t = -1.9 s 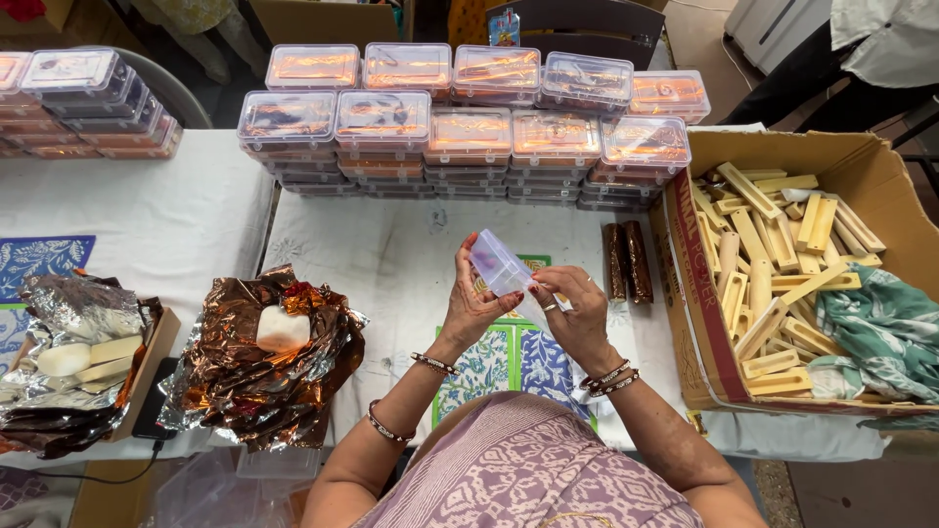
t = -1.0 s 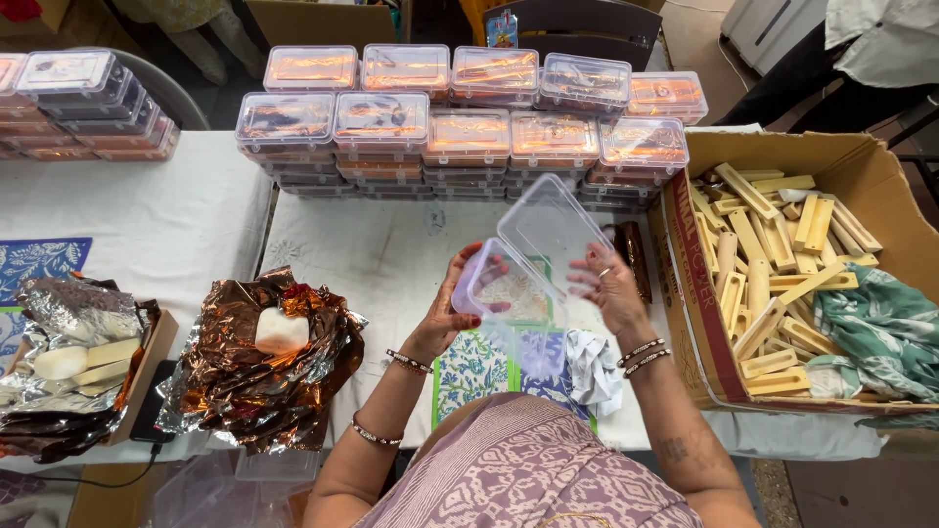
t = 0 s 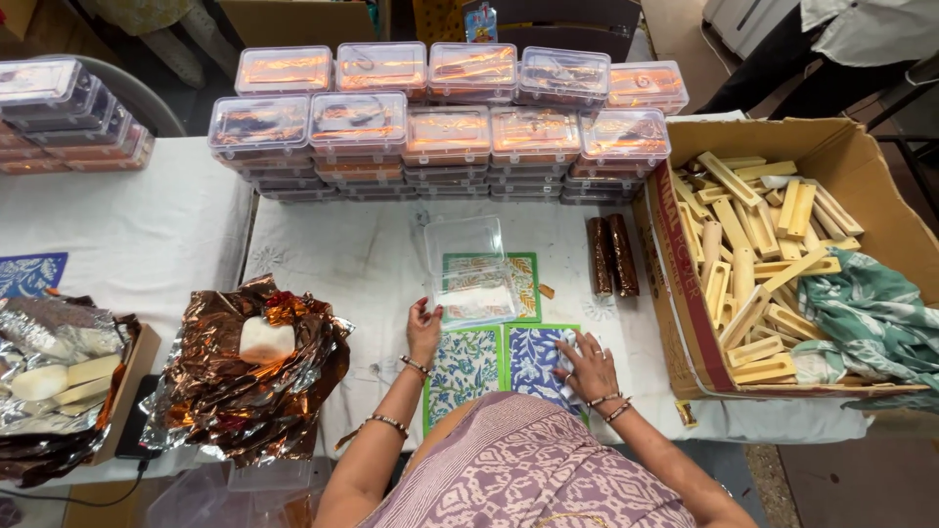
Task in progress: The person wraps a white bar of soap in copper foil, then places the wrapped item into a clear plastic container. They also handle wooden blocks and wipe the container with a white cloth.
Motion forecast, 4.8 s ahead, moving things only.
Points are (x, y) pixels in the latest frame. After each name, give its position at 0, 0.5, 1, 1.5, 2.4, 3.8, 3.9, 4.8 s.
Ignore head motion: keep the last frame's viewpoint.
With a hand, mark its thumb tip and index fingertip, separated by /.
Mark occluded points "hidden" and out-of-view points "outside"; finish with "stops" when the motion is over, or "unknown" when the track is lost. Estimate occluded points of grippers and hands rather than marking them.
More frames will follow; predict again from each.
copper foil-wrapped bar: (599, 257) (599, 257) (612, 246) (596, 251) (482, 298) (477, 274) (472, 274) (476, 306)
crumpled white cloth: (582, 370) (629, 353) stops
left hand: (445, 306)/(428, 296) (422, 347)/(418, 338) (425, 347)/(422, 340) (427, 350)/(423, 342) (449, 302)/(453, 261) (437, 277)/(436, 264) (442, 284)/(437, 267) (450, 322)/(440, 304)
right hand: (556, 372)/(555, 340) (600, 287)/(610, 274) (594, 279)/(613, 260) (597, 262)/(596, 256) (533, 299)/(512, 291) (518, 282)/(517, 255) (518, 280)/(514, 258) (510, 303)/(515, 288)

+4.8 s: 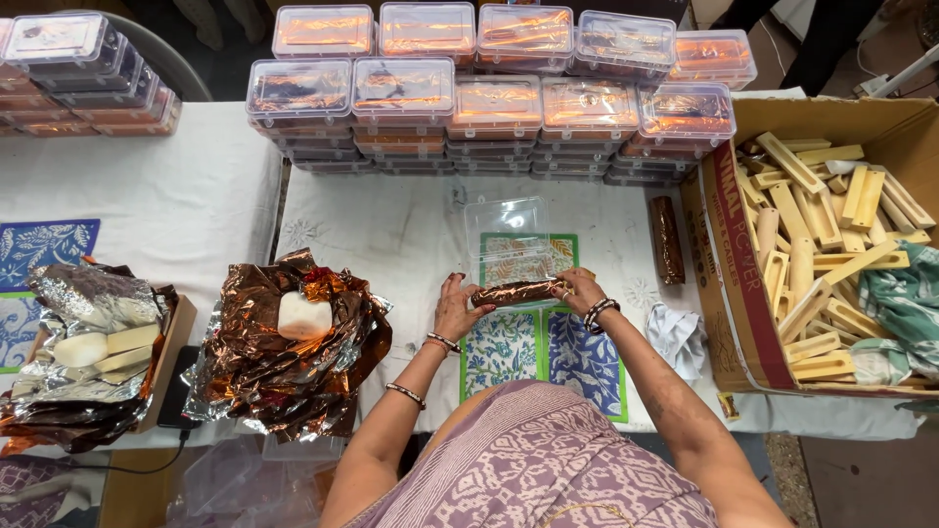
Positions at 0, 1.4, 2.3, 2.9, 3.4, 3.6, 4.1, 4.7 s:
copper foil-wrapped bar: (666, 241) (666, 241) (666, 241) (666, 241) (666, 241) (655, 241) (623, 234) (553, 262)
left hand: (494, 308)/(483, 290) (483, 301)/(482, 291) (475, 304)/(484, 287) (482, 308)/(483, 292) (455, 306)/(454, 287) (454, 307)/(454, 290) (453, 295)/(451, 279) (516, 266)/(521, 222)
right hand: (553, 291)/(558, 275) (545, 294)/(548, 286) (496, 305)/(488, 291) (495, 306)/(489, 299) (633, 249)/(645, 234) (651, 263)/(673, 242) (634, 257)/(637, 242) (598, 272)/(574, 264)

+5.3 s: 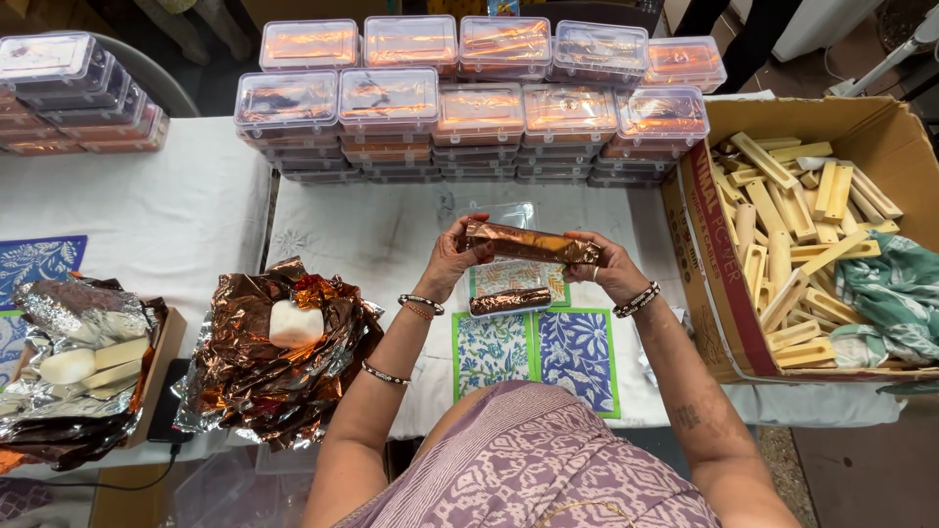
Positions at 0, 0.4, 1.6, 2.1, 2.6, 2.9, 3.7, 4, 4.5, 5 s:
clear plastic container with hinged lid: (508, 283) (508, 283) (508, 283) (508, 283) (508, 283) (505, 282) (505, 290) (505, 292) (508, 292) (513, 239)
copper foil-wrapped bar: (509, 301) (509, 301) (509, 301) (509, 301) (509, 301) (509, 301) (508, 300) (507, 302) (511, 302) (514, 253)
copper foil-wrapped bar: (531, 245) (528, 244) (518, 279) (510, 287) (508, 286) (507, 287) (503, 285) (504, 287) (507, 286) (513, 232)
left hand: (491, 245)/(488, 219) (494, 256)/(492, 232) (476, 297)/(469, 279) (476, 303)/(471, 282) (474, 290)/(470, 280) (474, 290)/(455, 261) (481, 306)/(462, 270) (480, 310)/(459, 287) (486, 303)/(462, 281) (482, 251)/(461, 215)
right hand: (574, 270)/(566, 237) (576, 253)/(570, 229) (553, 270)/(549, 272) (538, 278)/(544, 277) (537, 276)/(552, 268) (536, 278)/(552, 275) (545, 286)/(548, 275) (541, 295)/(542, 290) (550, 294)/(547, 288) (568, 249)/(564, 243)

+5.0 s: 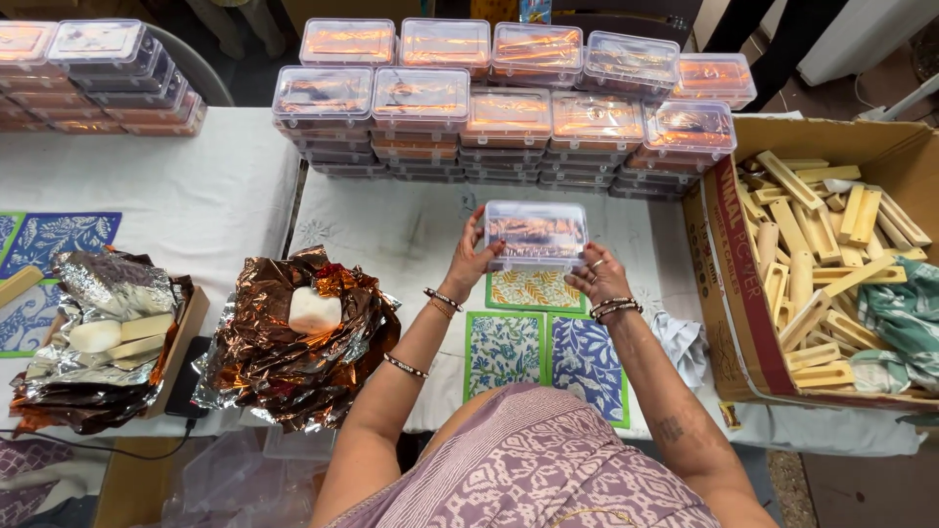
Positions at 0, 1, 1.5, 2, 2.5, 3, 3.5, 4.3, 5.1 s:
clear plastic container with hinged lid: (536, 235) (562, 118) (525, 104) (516, 102) stops
copper foil-wrapped bar: (536, 248) (560, 129) (523, 116) (514, 114) stops
copper foil-wrapped bar: (536, 229) (564, 112) (525, 97) (517, 95) stops
left hand: (503, 245)/(485, 209) (480, 330)/(470, 301) (478, 328)/(470, 301) (478, 330)/(470, 303) (473, 323)/(468, 300) (465, 324)/(464, 302) (507, 331)/(490, 311) (555, 351)/(543, 327) (560, 351)/(548, 328)
right hand: (587, 250)/(584, 245) (598, 131)/(611, 126) (562, 109)/(568, 105) (571, 123)/(583, 112) (593, 351)/(600, 318) (590, 352)/(600, 327) (709, 308)/(720, 290) (777, 238)/(793, 231) (808, 238)/(833, 220)

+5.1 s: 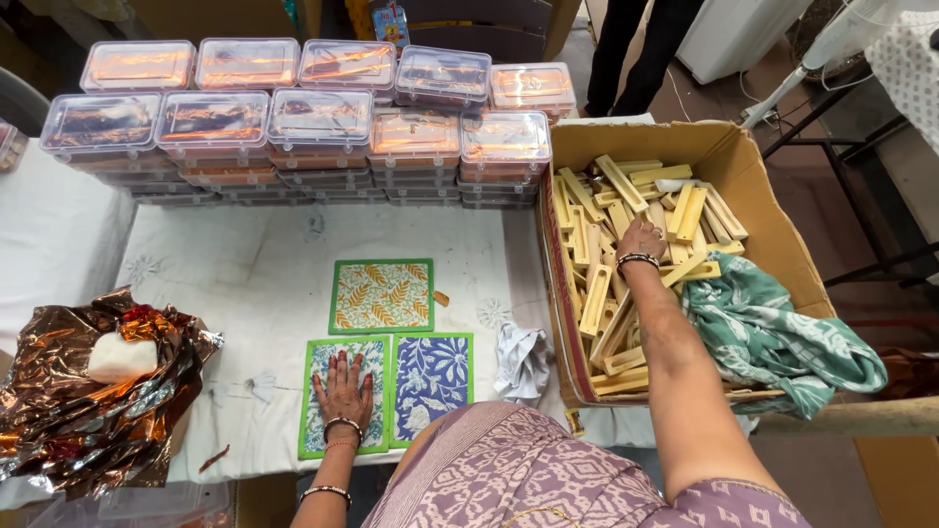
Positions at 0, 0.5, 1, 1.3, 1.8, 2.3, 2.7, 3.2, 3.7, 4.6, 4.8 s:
grooved wooden block: hidden hidden hidden hidden hidden (577, 193) (581, 197) (609, 178) (619, 206) (328, 368) (334, 373)
left hand: (368, 376)/(359, 353) (369, 375)/(359, 352) (368, 374)/(359, 351) (368, 376)/(359, 351) (368, 375)/(359, 351) (369, 376)/(360, 352) (369, 375)/(359, 351) (364, 374)/(355, 351) (356, 374)/(345, 349) (322, 342)/(329, 342) (325, 345)/(334, 349)
right hand: (620, 242)/(640, 223) (631, 215)/(645, 201) (581, 211)/(580, 192) (560, 203)/(577, 191) (559, 212)/(573, 191) (563, 211)/(594, 195) (567, 213)/(598, 198) (594, 217)/(620, 193) (605, 231)/(612, 235) (634, 248)/(644, 246) (627, 252)/(641, 254)

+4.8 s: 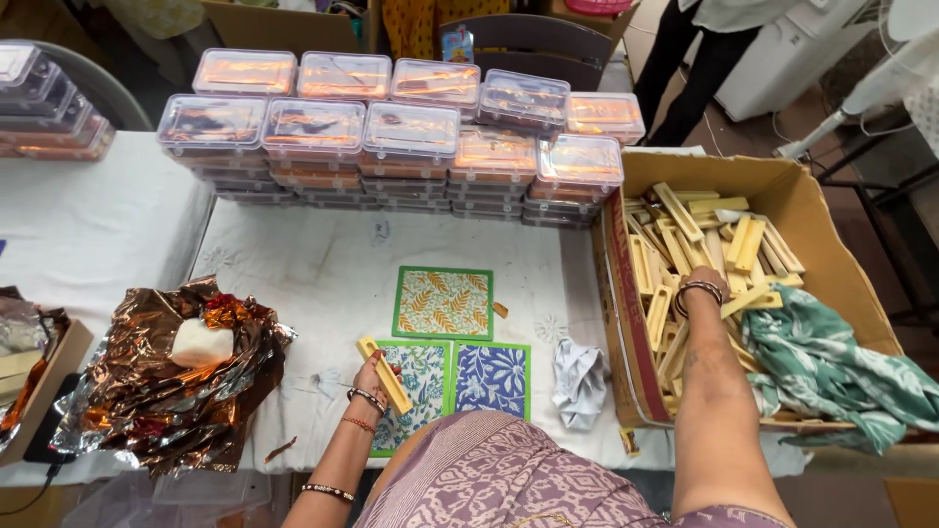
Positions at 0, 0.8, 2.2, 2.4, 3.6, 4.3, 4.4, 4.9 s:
crumpled white cloth: (580, 383) (580, 383) (567, 373) (550, 357) (435, 350) (500, 368) (496, 368) (490, 323)
grooved wooden block: (384, 375) (402, 304) (400, 366) (406, 352) (396, 324) (421, 339) (423, 353) (423, 353)
grooved wooden block: (676, 254) (552, 253) (384, 324) (384, 324) (384, 324) (384, 324) (386, 324) (404, 310)
left hand: (378, 347)/(386, 352) (378, 283)/(399, 277) (386, 383)/(378, 370) (401, 369)/(393, 371) (404, 315)/(400, 292) (390, 333)/(393, 317) (371, 329)/(378, 304) (414, 323)/(411, 330)
right hand: (682, 275)/(695, 278) (578, 288)/(573, 283) (566, 372)/(559, 362) (548, 346)/(546, 336) (411, 349)/(408, 325) (486, 366)/(500, 340) (480, 406)/(486, 362) (488, 332)/(487, 321)

